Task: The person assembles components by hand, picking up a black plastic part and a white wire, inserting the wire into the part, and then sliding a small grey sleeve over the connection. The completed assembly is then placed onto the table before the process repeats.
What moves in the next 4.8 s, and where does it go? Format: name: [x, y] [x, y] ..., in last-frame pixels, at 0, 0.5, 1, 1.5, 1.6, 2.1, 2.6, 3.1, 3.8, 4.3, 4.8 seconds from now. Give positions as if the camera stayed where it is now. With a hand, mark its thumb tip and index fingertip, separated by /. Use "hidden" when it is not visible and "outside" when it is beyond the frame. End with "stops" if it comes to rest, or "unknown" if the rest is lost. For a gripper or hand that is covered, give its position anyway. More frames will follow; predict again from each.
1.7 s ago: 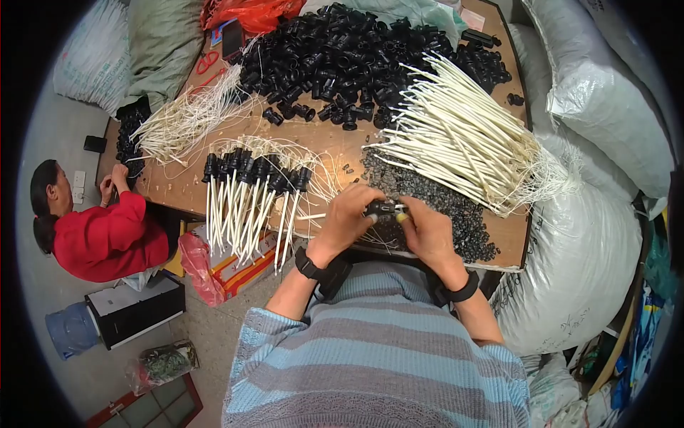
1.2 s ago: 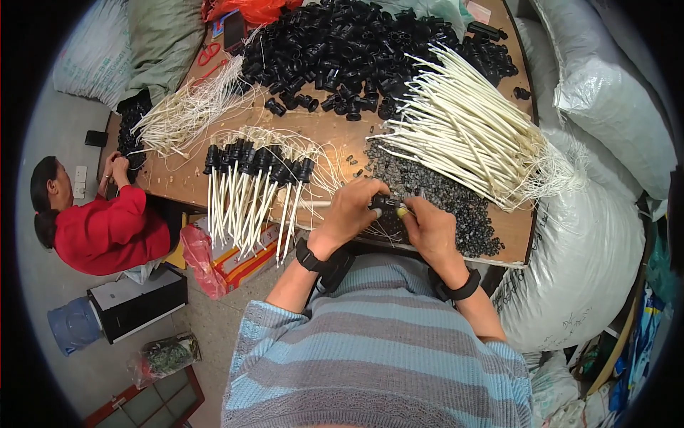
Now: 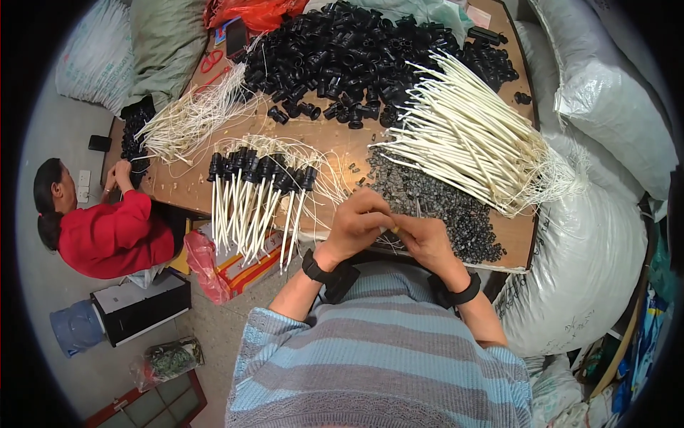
black plastic socket: [398, 213] [405, 214] [400, 206] [395, 197] [408, 206] [394, 198] [375, 200] [353, 202] [287, 199] [241, 168] [274, 175]
white plastic rod with string: [324, 230] [369, 216] [336, 208] [334, 214] [342, 220] [335, 219] [331, 210] [292, 225] [242, 233] [238, 220] [234, 207]
left hand: [381, 220]/[391, 219] [360, 172]/[369, 154] [397, 192]/[407, 165] [398, 202]/[406, 184] [401, 212]/[413, 190] [395, 207]/[399, 194] [396, 220]/[400, 212] [346, 212]/[353, 192] [282, 208]/[281, 192] [248, 177]/[231, 158] [270, 186]/[257, 161]
right hand: [396, 227]/[391, 218] [416, 203]/[415, 201] [407, 194]/[402, 194] [420, 193]/[415, 188] [428, 191]/[422, 186] [422, 210]/[412, 188] [408, 225]/[422, 223] [373, 221]/[372, 197] [428, 182]/[422, 174] [371, 227]/[366, 212] [348, 193]/[344, 184]

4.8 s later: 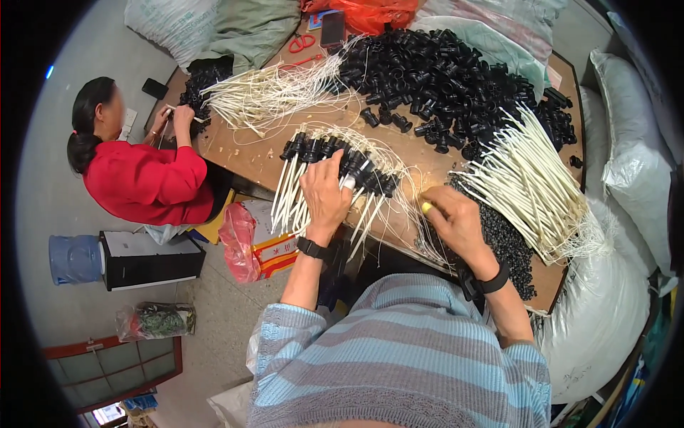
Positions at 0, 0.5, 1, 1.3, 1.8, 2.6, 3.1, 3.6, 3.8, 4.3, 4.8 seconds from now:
black plastic socket: [354, 171] [361, 184] [366, 186] [371, 190] [364, 185] hidden hidden hidden hidden hidden hidden
white plastic rod with string: [306, 191] [305, 178] [322, 223] [327, 225] [321, 221] hidden hidden hidden hidden hidden hidden
black plastic socket: hidden hidden hidden hidden hidden hidden [445, 171] [428, 172] [442, 188] [445, 202] [452, 214]
white plastic rod with string: hidden hidden hidden hidden hidden hidden [507, 197] [476, 213] [475, 222] [424, 212] [399, 214]
left hand: [346, 180]/[341, 153] [344, 186]/[350, 161] [352, 193]/[361, 171] [365, 198]/[374, 176] [355, 192]/[363, 173] [405, 166]/[419, 152] [434, 175]/[452, 161] [425, 180]/[431, 169] [438, 192]/[448, 185] [448, 212]/[449, 204] [437, 219]/[453, 205]
right hand: [428, 208]/[426, 199] [415, 195]/[412, 183] [386, 196]/[379, 181] [391, 192]/[383, 173] [406, 188]/[404, 187] [428, 247]/[425, 228] [519, 229]/[524, 227] [497, 244]/[497, 235] [495, 247]/[494, 240] [464, 238]/[468, 231] [476, 230]/[475, 221]

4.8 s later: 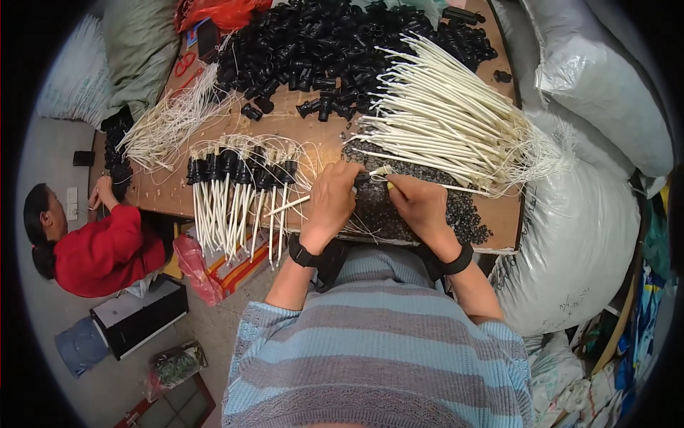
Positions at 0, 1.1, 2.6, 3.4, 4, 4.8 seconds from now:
black plastic socket: [362, 179] [360, 181] [382, 202] [386, 203] [384, 203] [363, 184]
white plastic rod with string: [305, 199] [305, 196] [351, 210] [349, 213] [351, 213] [316, 206]
small metal threading tool: hidden [378, 178] [390, 175] [394, 176] [391, 177] [379, 174]
left hand: [348, 189]/[359, 169] [346, 189]/[356, 174] [343, 178]/[348, 162] [328, 171]/[335, 160] [326, 165]/[332, 155] [373, 178]/[376, 162]
right hand: [392, 188]/[388, 179] [393, 189]/[388, 178] [391, 191]/[390, 189] [395, 193]/[393, 192] [392, 191]/[391, 190] [382, 183]/[378, 179]

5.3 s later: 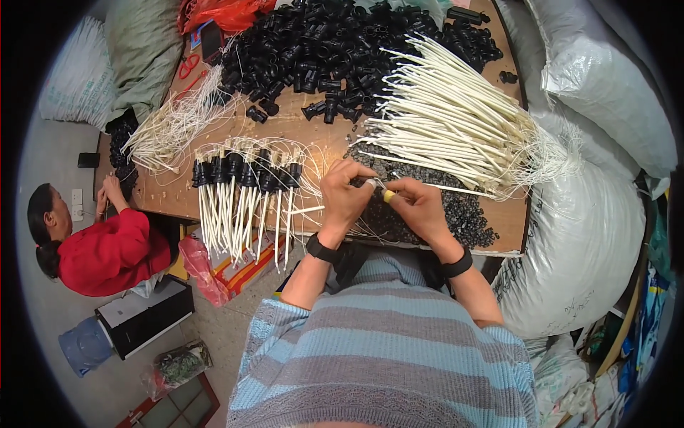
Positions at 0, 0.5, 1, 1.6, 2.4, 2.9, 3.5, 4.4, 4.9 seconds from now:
black plastic socket: [360, 183] [382, 194] hidden hidden hidden hidden hidden hidden hidden
black plastic socket: hidden hidden hidden hidden [346, 161] [362, 176] [347, 171] [375, 191] [365, 200]
white plastic rod with string: [449, 188] [449, 188] [449, 188] [449, 188] [400, 167] [407, 186] [311, 202] [316, 210] [313, 214]
left hand: [368, 181]/[370, 174] [380, 203]/[390, 182] [377, 213]/[383, 202] [307, 148]/[302, 121] [342, 169]/[352, 153] [354, 177]/[368, 172] [353, 181]/[351, 171] [357, 201]/[373, 180] [366, 200]/[372, 189]
right hand: [391, 192]/[388, 187] [404, 205]/[398, 188] [384, 217]/[393, 210] [405, 208]/[405, 192] [439, 191]/[433, 179] [445, 198]/[443, 168] [442, 192]/[449, 193] [392, 197]/[391, 190] [387, 205]/[383, 192]

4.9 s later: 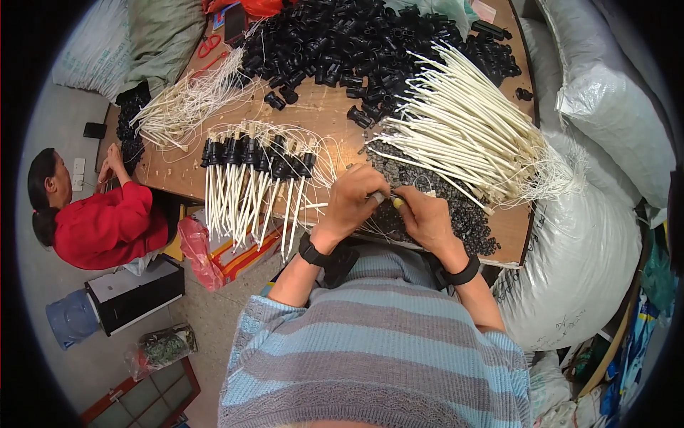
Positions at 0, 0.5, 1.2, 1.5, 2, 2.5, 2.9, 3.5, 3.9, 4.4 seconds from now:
black plastic socket: [377, 197] [395, 212] [394, 192] [374, 185] [376, 187] [381, 187] [391, 194] hidden hidden hidden
white plastic rod with string: [324, 205] [364, 221] [339, 206] [327, 199] [328, 185] [329, 170] [330, 196] [333, 192] hidden hidden
left hand: [377, 198]/[385, 187] [343, 164]/[350, 152] [390, 190]/[394, 181] [381, 185]/[385, 179] [384, 188]/[383, 185] [386, 185]/[389, 173] [388, 202]/[398, 186] [392, 215]/[397, 209] [273, 164]/[266, 148] [339, 133]/[350, 111]
right hand: [398, 204]/[395, 192] [407, 201]/[406, 196] [404, 192]/[406, 190] [404, 197]/[401, 187] [401, 208]/[397, 194] [406, 196]/[403, 185] [421, 207]/[409, 187] [399, 221]/[407, 220] [419, 166]/[416, 156] [446, 183]/[450, 177]

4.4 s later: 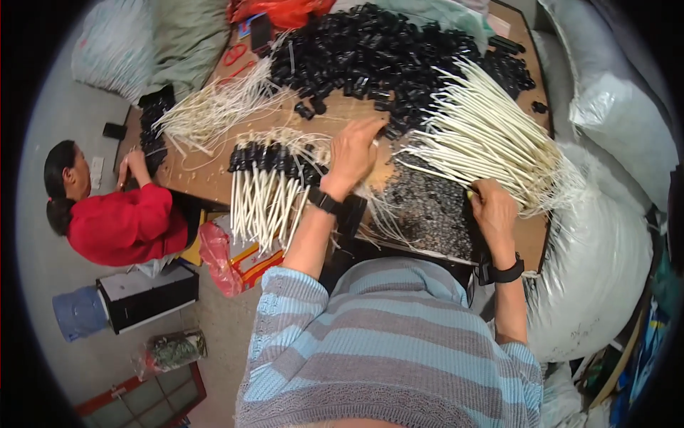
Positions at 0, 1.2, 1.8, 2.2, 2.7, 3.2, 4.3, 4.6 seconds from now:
black plastic socket: [383, 131] hidden [401, 187] [409, 195] [408, 204] [400, 201] [415, 216] [426, 213]
white plastic rod with string: [438, 174] [444, 196] [362, 216] [348, 202] [355, 205] [348, 198] [392, 219] [396, 213]
small metal threading tool: hidden hidden [417, 206] hidden hidden hidden hidden [432, 196]
left hand: [368, 144]/[379, 124] [404, 190]/[424, 180] [404, 200]/[407, 187] [392, 203]/[408, 187] [407, 214]/[421, 189] [406, 204]/[408, 190] [387, 167]/[393, 148] [392, 179]/[396, 177]
right hand: [470, 195]/[473, 189] [462, 201]/[464, 178] [424, 215]/[426, 205] [432, 207]/[429, 197] [423, 214]/[420, 202] [431, 208]/[426, 196] [427, 209]/[426, 206] [435, 201]/[436, 200]

